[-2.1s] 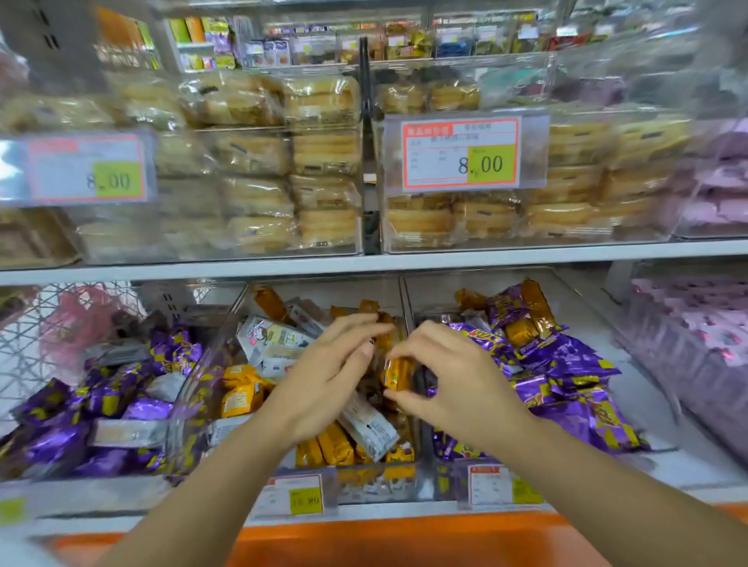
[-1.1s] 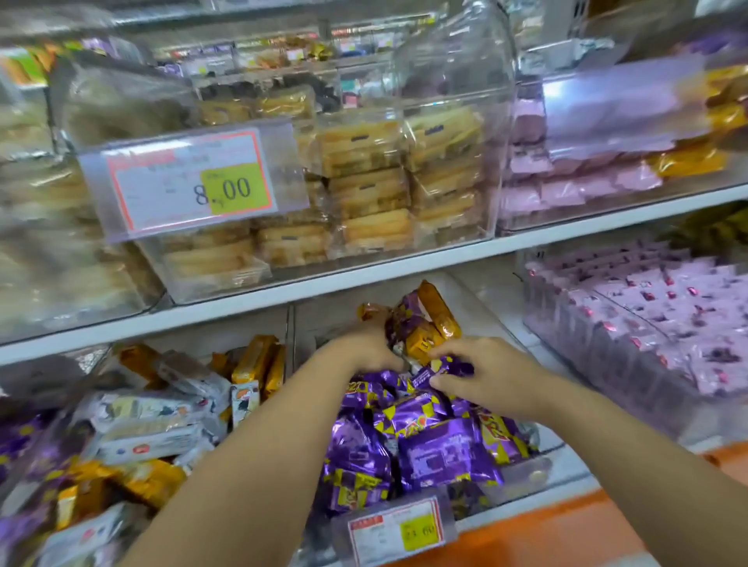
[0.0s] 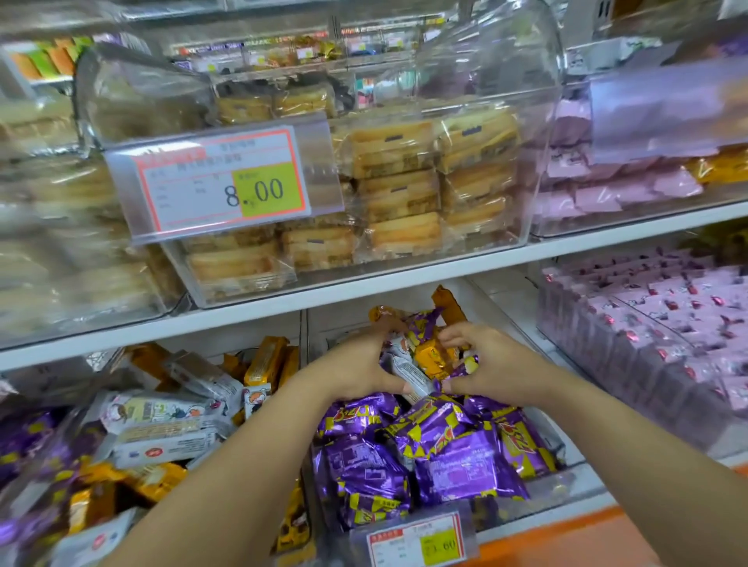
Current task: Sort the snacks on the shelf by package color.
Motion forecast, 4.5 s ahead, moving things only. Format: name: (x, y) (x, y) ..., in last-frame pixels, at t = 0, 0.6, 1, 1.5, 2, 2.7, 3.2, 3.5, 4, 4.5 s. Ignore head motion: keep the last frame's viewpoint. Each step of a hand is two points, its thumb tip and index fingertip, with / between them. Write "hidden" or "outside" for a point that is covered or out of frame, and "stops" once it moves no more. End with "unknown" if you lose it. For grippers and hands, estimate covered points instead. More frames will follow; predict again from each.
white snack bar with red logo: (407, 368) (405, 357) (403, 358) (400, 358) (400, 360) (349, 358) (86, 424) stops
orange snack bar: (434, 358) (432, 345) (429, 346) (425, 352) (443, 344) (426, 367) (236, 425) (234, 424) (229, 416) (225, 409)
left hand: (411, 386)/(407, 328) (410, 374)/(412, 311) (411, 381)/(415, 321) (415, 383)/(410, 333) (407, 360)/(402, 313) (358, 417)/(358, 381) (90, 504)/(76, 463) (64, 524)/(91, 481) (282, 403)/(291, 371) (439, 330)/(443, 314)
right hand: (440, 387)/(433, 334) (433, 375)/(411, 307) (425, 365)/(411, 327) (418, 373)/(411, 364) (436, 355)/(420, 345) (407, 403)/(395, 338) (230, 453)/(217, 410) (227, 476)/(215, 419) (372, 393)/(357, 366) (493, 354)/(477, 328)

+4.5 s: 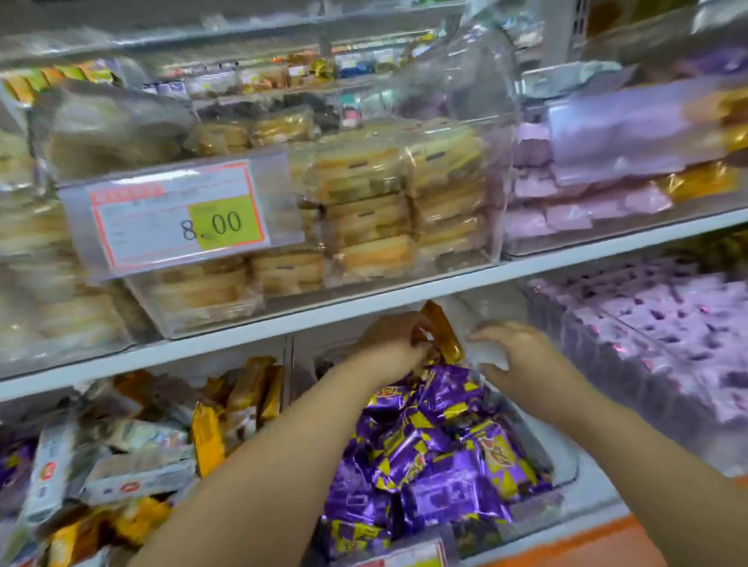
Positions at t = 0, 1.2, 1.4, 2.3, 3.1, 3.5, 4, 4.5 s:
orange snack bars: (442, 331) (441, 328) (402, 351) (59, 441) (190, 429) stops
bunch of purple snack packs: outside outside outside outside outside (0, 539) (3, 532) outside
left hand: (426, 345)/(430, 330) (459, 325)/(452, 311) (411, 312)/(407, 320) (27, 462)/(20, 444) outside outside outside outside
right hand: (479, 370)/(462, 344) (478, 358)/(461, 339) (442, 373)/(427, 352) (138, 498)/(133, 455) outside outside outside outside

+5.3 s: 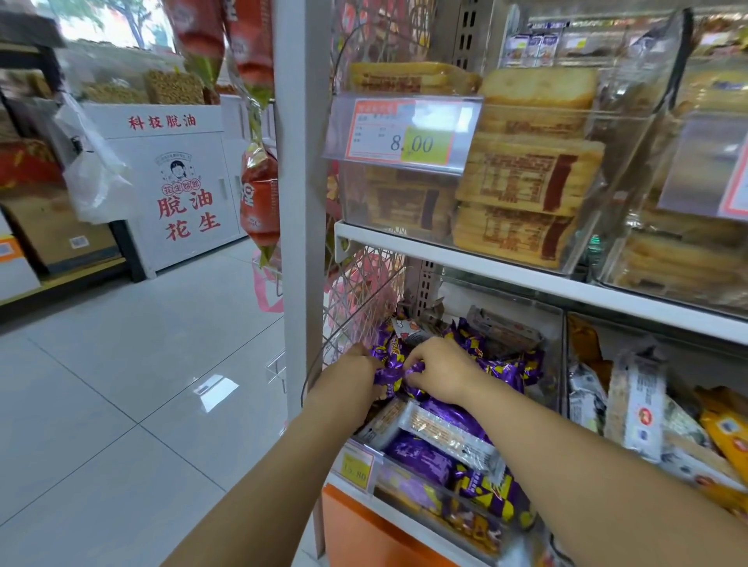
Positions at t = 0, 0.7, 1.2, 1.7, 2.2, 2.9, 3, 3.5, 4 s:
bunch of purple snack packs: (392, 362) (368, 357) (407, 377) hidden hidden outside outside outside outside
left hand: (382, 381)/(381, 356) (370, 358)/(360, 327) (391, 370)/(380, 329) outside unknown
right hand: (404, 372)/(402, 366) (386, 379)/(372, 362) (431, 398)/(423, 365) outside unknown

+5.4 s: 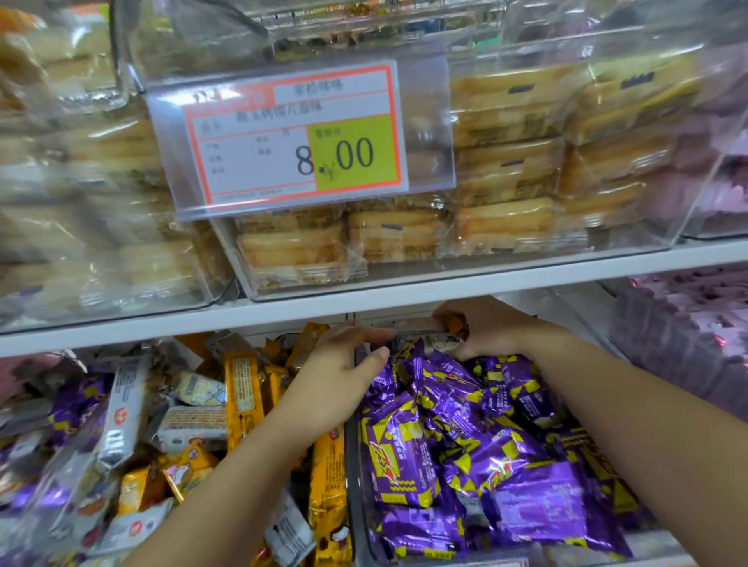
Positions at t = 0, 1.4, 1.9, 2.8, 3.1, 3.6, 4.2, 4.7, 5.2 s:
bunch of white and orange snack bars: (427, 333) outside outside (17, 467) stops
white and clear snack bar: hidden hidden outside (15, 517) (1, 503) (87, 444) stops
handful of purple and yellow snack packs: hidden hidden hidden hidden hidden hidden outside (68, 519) (61, 523)
left hand: (385, 341)/(396, 328) outside outside outside outside outside outside (66, 535)/(98, 458) (69, 539)/(103, 446)
right hand: (448, 355)/(430, 313) outside outside outside outside outside outside outside/(49, 425) outside

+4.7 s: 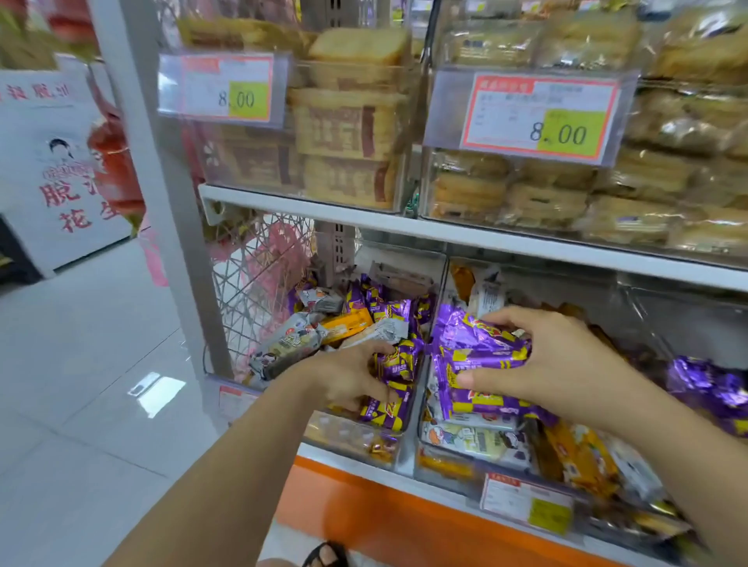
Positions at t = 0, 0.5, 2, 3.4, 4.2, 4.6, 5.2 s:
handful of purple and yellow snack packs: (482, 362) (472, 328) outside outside stops
handful of purple and yellow snack packs: (392, 386) (393, 387) outside outside outside stops
left hand: (401, 397)/(398, 350) (403, 401)/(408, 342) outside outside outside outside outside
right hand: (454, 384)/(462, 315) (439, 364)/(465, 310) outside outside outside outside outside

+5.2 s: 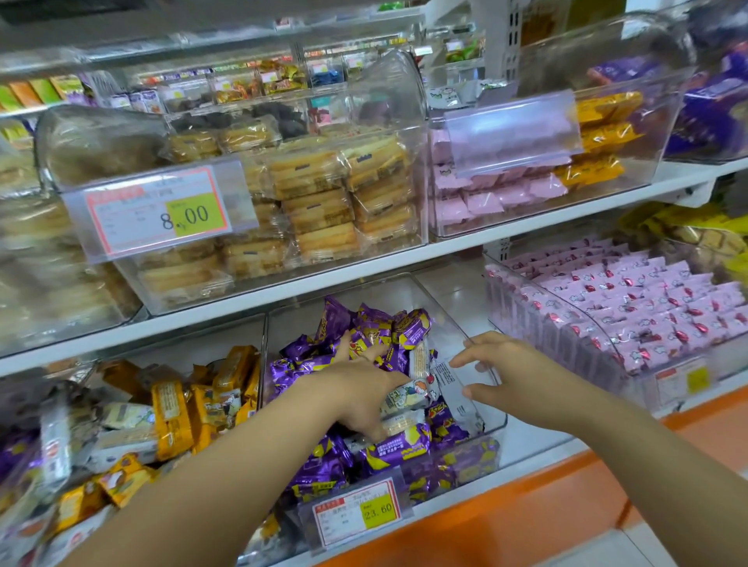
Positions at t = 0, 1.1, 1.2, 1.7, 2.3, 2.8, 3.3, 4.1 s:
white cartoon-print snack bars: (403, 397) (527, 326) (548, 321) (537, 346) (537, 341) (531, 352) (529, 352) (483, 370)
white cartoon-print snack bar: (457, 397) (457, 397) (457, 397) (459, 409) (450, 411) (450, 405) (461, 392) (409, 386)
left hand: (381, 432)/(409, 372) (436, 336)/(445, 311) (435, 365)/(442, 338) (474, 412)/(460, 385) (459, 392)/(456, 365) (458, 397)/(453, 362) (465, 385)/(458, 345) (433, 389)/(424, 336)
right hand: (456, 389)/(442, 364) (495, 317)/(509, 272) (517, 312)/(538, 261) (505, 348)/(511, 299) (502, 340)/(505, 276) (496, 345)/(491, 304) (498, 347)/(489, 305) (451, 366)/(440, 321)

